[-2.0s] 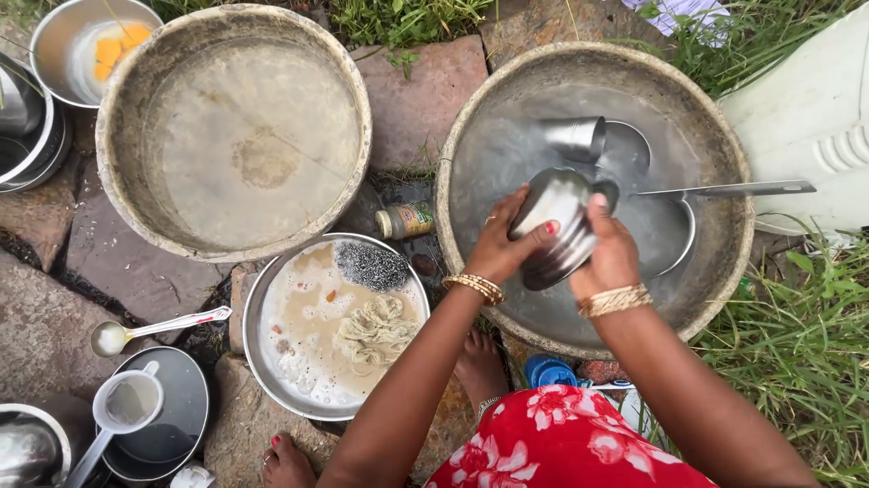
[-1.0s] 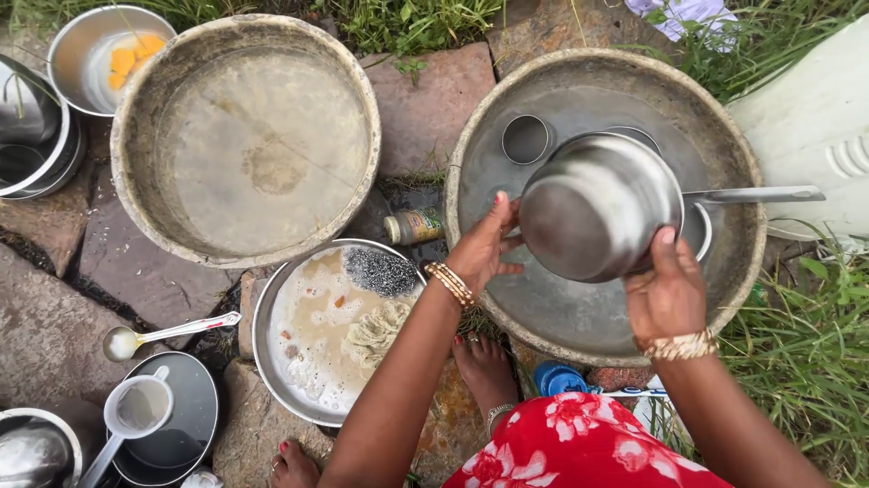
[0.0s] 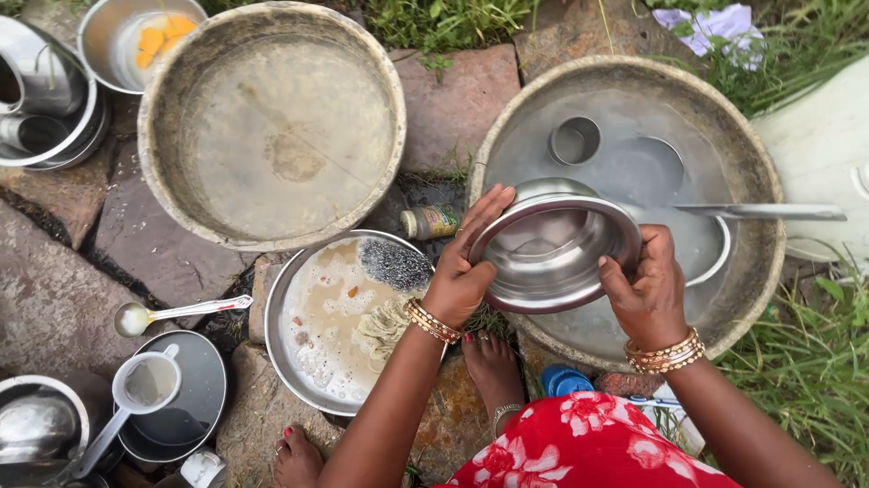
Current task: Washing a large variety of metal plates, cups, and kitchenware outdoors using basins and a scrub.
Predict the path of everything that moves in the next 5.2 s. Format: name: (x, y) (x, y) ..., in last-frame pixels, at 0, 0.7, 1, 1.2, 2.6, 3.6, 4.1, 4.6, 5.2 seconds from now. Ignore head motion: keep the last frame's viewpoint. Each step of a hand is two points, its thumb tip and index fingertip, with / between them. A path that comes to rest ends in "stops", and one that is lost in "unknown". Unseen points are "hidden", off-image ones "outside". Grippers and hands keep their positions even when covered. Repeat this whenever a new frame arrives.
steel pot with flared rim: (554, 247) (539, 237) (544, 248) (548, 242) (307, 148) outside outside hidden hidden
left hand: (486, 278)/(510, 198) (520, 296)/(539, 227) (523, 294)/(533, 226) (530, 295)/(543, 228) (313, 180)/(323, 165) outside outside outside (466, 208)/(485, 186)
right hand: (602, 258)/(629, 241) (553, 230)/(609, 170) (560, 221)/(598, 189) (558, 231)/(607, 184) (367, 93)/(361, 91) unknown

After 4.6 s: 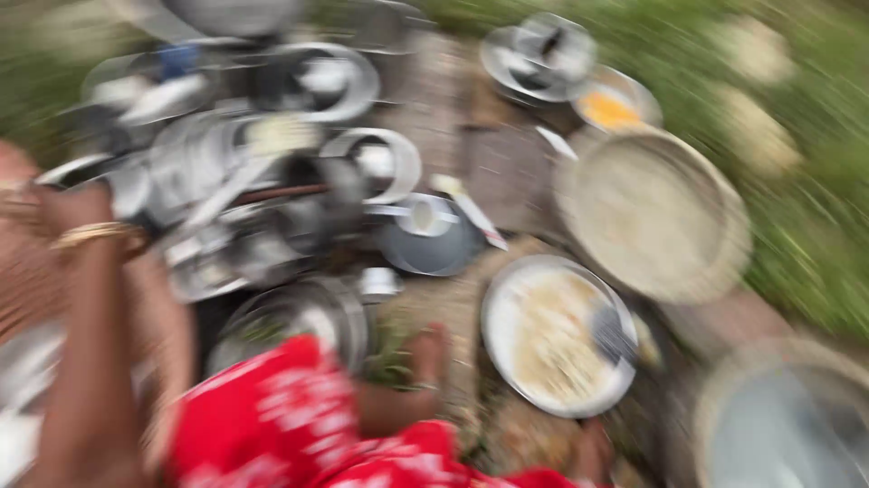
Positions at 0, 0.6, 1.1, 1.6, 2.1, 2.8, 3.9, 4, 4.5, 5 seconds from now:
steel tumbler: outside outside (868, 388) (801, 387) (793, 434) (780, 434) (754, 452) (745, 440) (638, 367) (600, 260)
round flat-bottomed steel container: hidden hidden hidden hidden hidden (769, 446) (727, 457) (713, 424) (627, 314) (605, 217)
shallow steel bowl: hidden hidden hidden hidden hidden hidden (685, 403) (740, 375) (633, 276) (594, 169)
small steel bowl: outside outside outside outside outside outside outside (839, 441) (833, 415) (849, 368)
left hand: (130, 182)/(136, 168) (702, 376)/(726, 377) (663, 436)/(662, 433) (704, 411)/(708, 361) (778, 399)/(754, 405) (761, 409)/(755, 421) (713, 387)/(717, 427) (697, 364)/(701, 404) (603, 279)/(617, 297) (580, 192)/(580, 198)

